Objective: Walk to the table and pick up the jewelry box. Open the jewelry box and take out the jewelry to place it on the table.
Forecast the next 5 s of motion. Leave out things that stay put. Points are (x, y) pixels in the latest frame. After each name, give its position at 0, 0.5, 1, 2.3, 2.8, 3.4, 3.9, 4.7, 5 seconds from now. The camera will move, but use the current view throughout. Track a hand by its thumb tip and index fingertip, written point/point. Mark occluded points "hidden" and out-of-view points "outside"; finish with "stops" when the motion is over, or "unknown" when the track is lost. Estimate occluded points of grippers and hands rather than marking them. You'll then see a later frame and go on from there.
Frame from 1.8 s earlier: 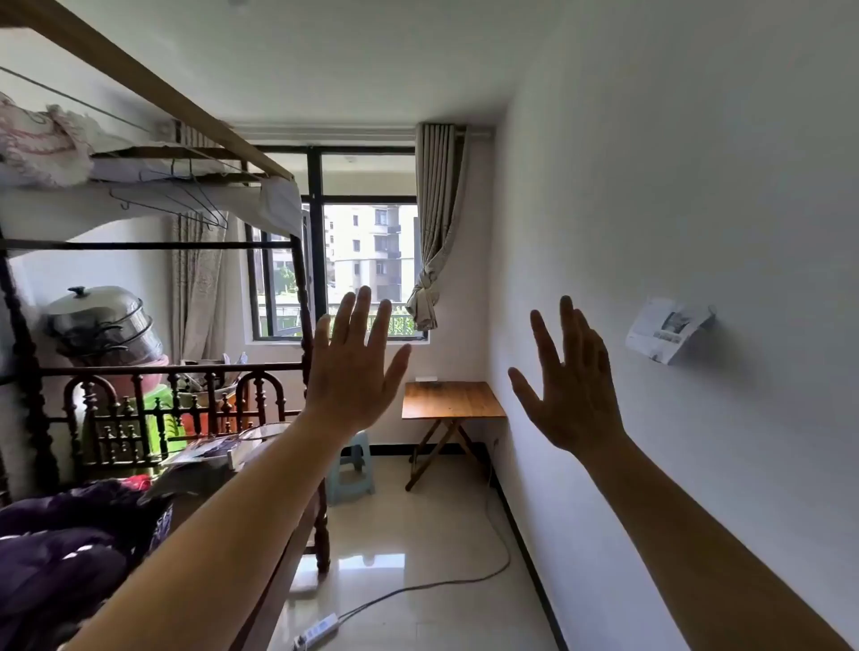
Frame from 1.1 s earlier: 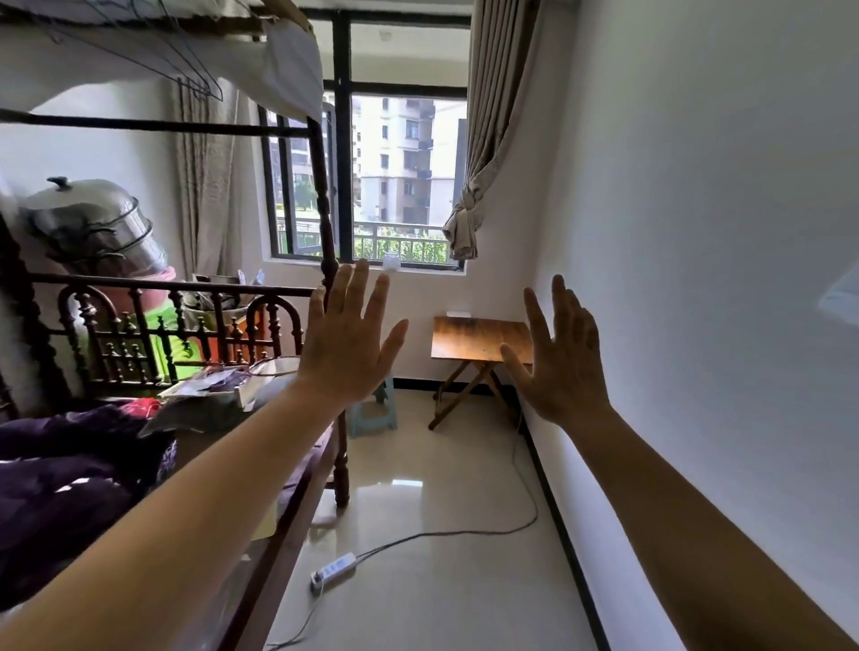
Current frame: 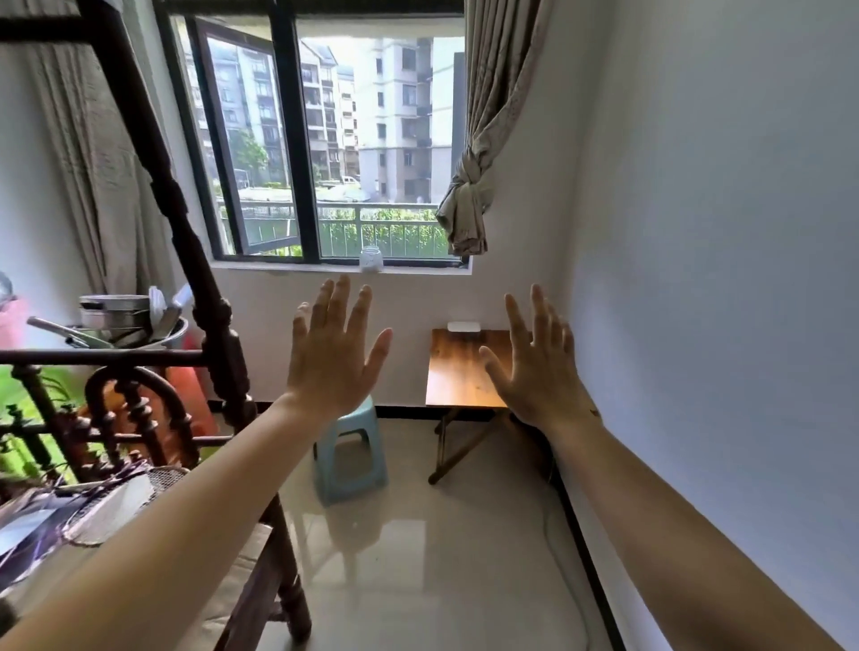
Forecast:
clear jewelry box with white lid: (463, 329) (463, 329) (463, 329) (463, 329) (463, 329) (466, 327) (473, 332) (448, 340) (447, 338)
left hand: (386, 331)/(362, 290) (397, 253)/(385, 234) (420, 231)/(412, 217) (451, 283)/(451, 281) (467, 308)/(466, 307) (459, 327)/(458, 322) (468, 334)/(474, 330) (445, 353)/(459, 345) (445, 352)/(459, 343)
right hand: (481, 351)/(509, 295) (449, 276)/(466, 242) (456, 241)/(468, 221) (487, 288)/(504, 281) (487, 314)/(501, 314) (475, 333)/(484, 332) (481, 339)/(492, 343) (457, 357)/(470, 366) (459, 356)/(472, 366)

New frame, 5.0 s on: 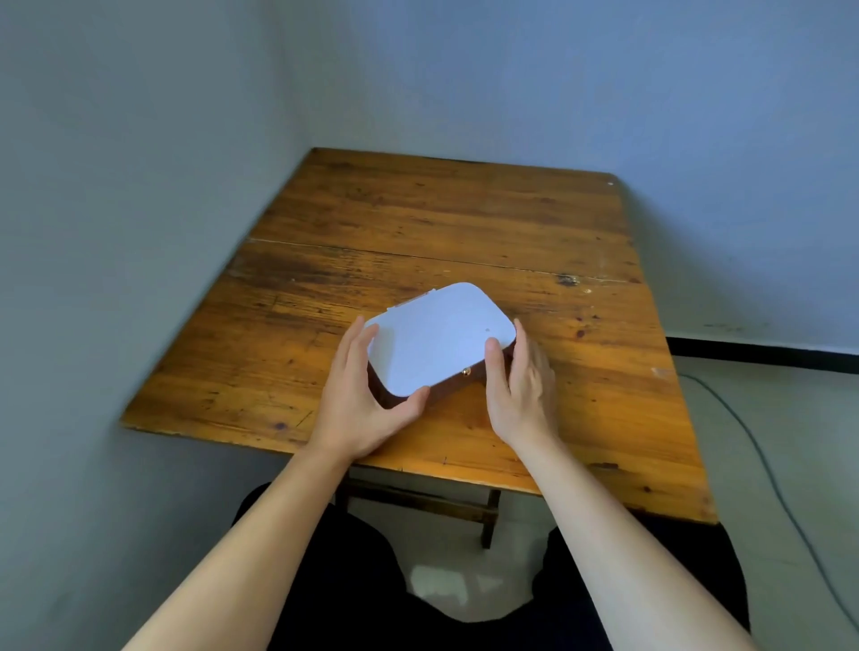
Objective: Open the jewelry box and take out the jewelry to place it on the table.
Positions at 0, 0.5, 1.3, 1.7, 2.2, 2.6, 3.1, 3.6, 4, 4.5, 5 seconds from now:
clear jewelry box with white lid: (438, 342) (434, 346) (422, 340) (400, 325) stops
rose-gold necklace with white pendant: hidden (428, 358) (428, 358) (428, 358) (410, 349) (396, 342) (396, 273) (506, 261) (519, 305) (533, 349) (533, 349)
silver chain necklace with round pendant: hidden (464, 344) (464, 344) (464, 344) (442, 337) (432, 330) (465, 270) (583, 221) (587, 336) stops
left hand: (426, 389)/(377, 324) (347, 300)/(363, 312) (383, 289)/(375, 279) (421, 356)/(416, 349) (399, 339)/(402, 331) (397, 336)/(395, 335) (384, 264)/(392, 268) (499, 242)/(503, 245) (533, 327)/(540, 327) (451, 299)/(459, 297) (344, 343)/(354, 346)
right hand: (496, 339)/(515, 318) (487, 344)/(518, 318) (487, 319)/(498, 304) (472, 340)/(465, 331) (443, 326)/(442, 323) (435, 320)/(429, 324) (473, 242)/(468, 246) (619, 177)/(611, 183) (599, 315)/(589, 310) (578, 294)/(562, 283) (430, 290)/(416, 285)

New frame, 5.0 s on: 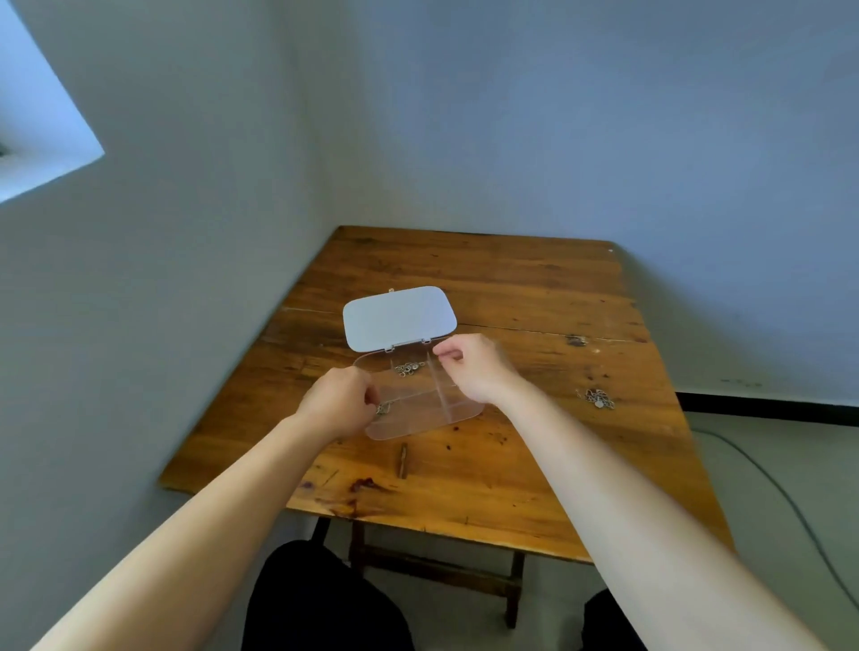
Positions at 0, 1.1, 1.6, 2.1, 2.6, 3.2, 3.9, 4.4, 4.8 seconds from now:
gold necklace with red pendant: (456, 364) (456, 364) (456, 364) (456, 364) (456, 364) (456, 364) (449, 355) (444, 349) (484, 315)
small silver chain necklace: (383, 411) hidden (427, 352) (542, 384) (541, 461) stops
silver link necklace with pendant: (408, 368) hidden (497, 334) (629, 398) (605, 461) hidden hidden hidden hidden
left hand: (369, 404)/(377, 407) (379, 402)/(376, 408) (411, 334)/(416, 335) (533, 364)/(540, 370) (536, 444)/(534, 436) (416, 382)/(414, 384) (418, 387)/(416, 390) stops
right hand: (448, 354)/(434, 349) (412, 369)/(405, 367) (500, 317)/(494, 306) (621, 365)/(614, 355) (608, 452)/(598, 450) (509, 371)/(497, 358) (452, 357)/(449, 360) (458, 342)/(450, 345) (509, 284)/(496, 286)

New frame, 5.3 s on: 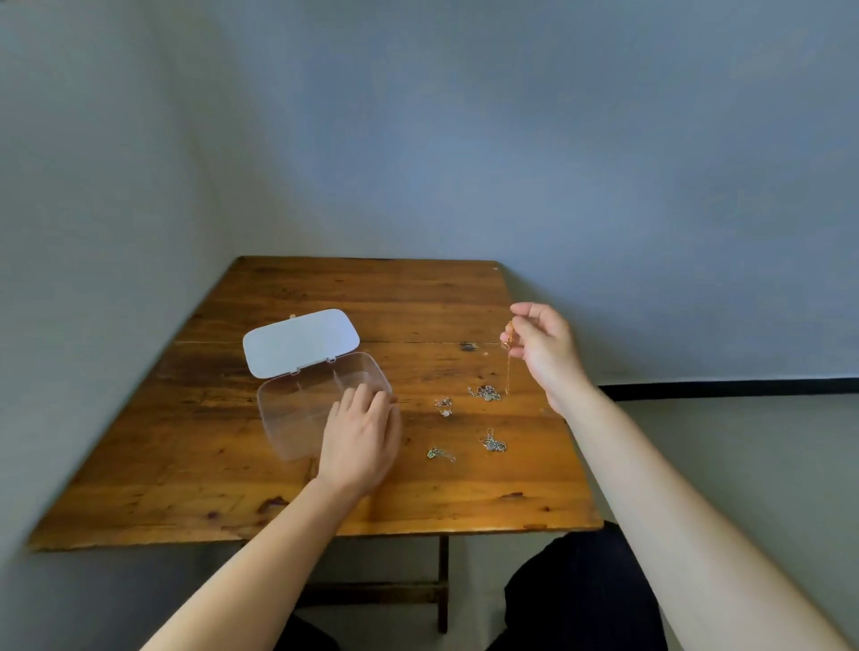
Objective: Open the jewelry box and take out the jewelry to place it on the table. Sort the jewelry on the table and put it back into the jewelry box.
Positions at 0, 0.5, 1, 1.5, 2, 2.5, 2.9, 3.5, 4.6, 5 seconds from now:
gold necklace with red pendant: (510, 336) (515, 419) stops
small silver chain necklace: (440, 454) (440, 454) (440, 454) (397, 424) (342, 387) (286, 371) (284, 409) hidden (287, 407) (287, 407)
silver link necklace with pendant: (494, 442) (494, 442) (494, 442) (493, 460) (451, 401) (353, 331) (318, 391) hidden (322, 398) (322, 398)
left hand: (393, 408)/(389, 402) (418, 443)/(418, 439) (437, 458)/(437, 423) (424, 469)/(432, 451) (324, 370)/(331, 370) (262, 336)/(270, 335) (266, 372)/(273, 365) (316, 375)/(316, 362) (447, 402)/(443, 398) (433, 388)/(433, 393)
right hand: (520, 319)/(510, 308) (524, 416)/(518, 408) (499, 458)/(503, 423) (496, 459)/(498, 460) (463, 370)/(455, 375) (361, 310)/(361, 312) (323, 360)/(316, 367) (407, 365)/(397, 360) (483, 392)/(487, 392) (498, 361)/(497, 363)

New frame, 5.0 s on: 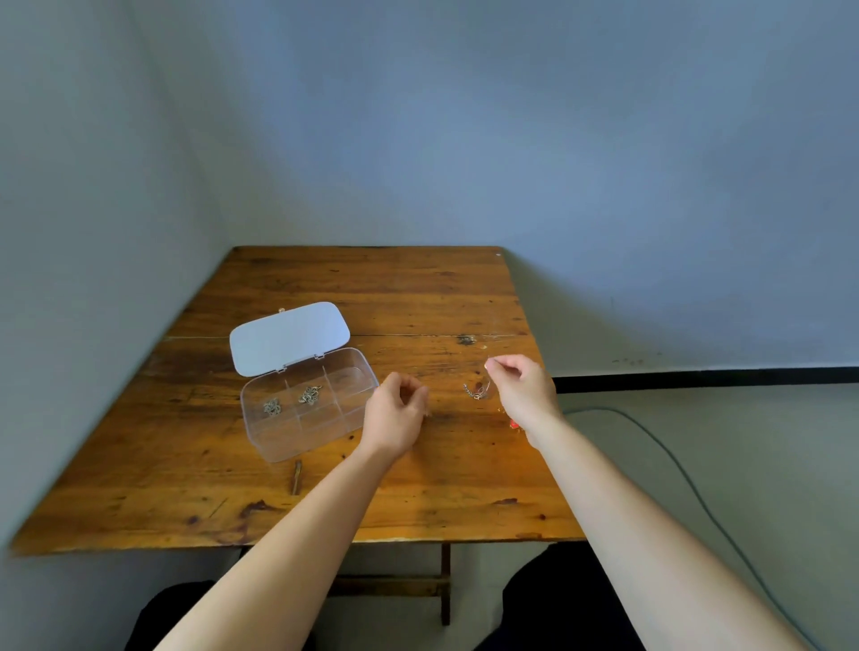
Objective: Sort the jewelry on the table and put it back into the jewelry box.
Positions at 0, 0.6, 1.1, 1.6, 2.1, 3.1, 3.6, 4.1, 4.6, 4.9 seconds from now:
gold necklace with red pendant: (514, 425) (514, 425) (514, 425) (514, 425) hidden hidden (505, 333) (474, 291) (476, 318) (477, 319)
rose-gold necklace with white pendant: (424, 409) (284, 385) (281, 413) (278, 438) stops
silver chain necklace with round pendant: (478, 387) (414, 348) (315, 367) (316, 419) stops
left hand: (422, 387)/(421, 392) (273, 361)/(272, 360) (263, 405)/(269, 398) (263, 413)/(272, 403) (312, 406)/(316, 388) (443, 444)/(447, 433) (450, 386)/(444, 369) (448, 376)/(439, 360) stops
right hand: (492, 357)/(492, 359) (430, 299)/(426, 302) (317, 323)/(316, 324) (324, 401)/(325, 399) (409, 389)/(402, 384) (503, 414)/(508, 414) (505, 305)/(504, 304) (477, 271)/(473, 273) (483, 317)/(489, 312) (489, 340)/(493, 322)

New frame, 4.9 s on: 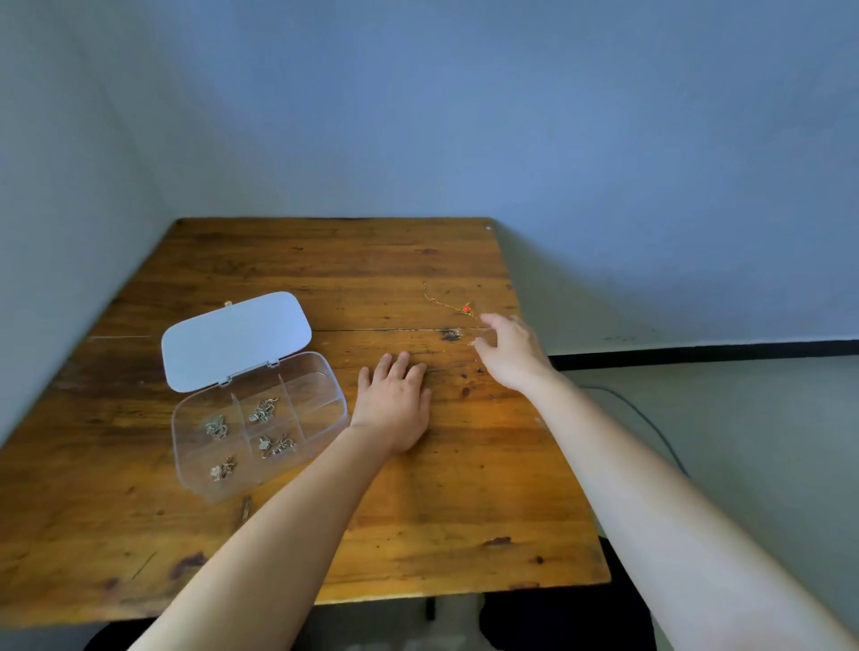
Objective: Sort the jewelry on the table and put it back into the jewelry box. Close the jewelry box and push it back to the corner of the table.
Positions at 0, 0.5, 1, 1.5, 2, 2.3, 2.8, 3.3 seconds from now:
clear jewelry box with white lid: (259, 423) (259, 423) (263, 425) (275, 419) (268, 427) (270, 417) (199, 391) (55, 387)
left hand: (427, 384)/(421, 363) (311, 406)/(310, 369) (158, 392)/(117, 385) (161, 325)/(135, 330) (156, 444)/(161, 417) (198, 491)/(207, 441) (205, 447)/(186, 401) (91, 418)/(48, 384)
right hand: (478, 337)/(482, 314) (434, 361)/(442, 332) (261, 489)/(350, 370) (275, 465)/(338, 377) (277, 467)/(337, 383) (282, 467)/(348, 378) (286, 457)/(334, 394) (288, 455)/(329, 405)

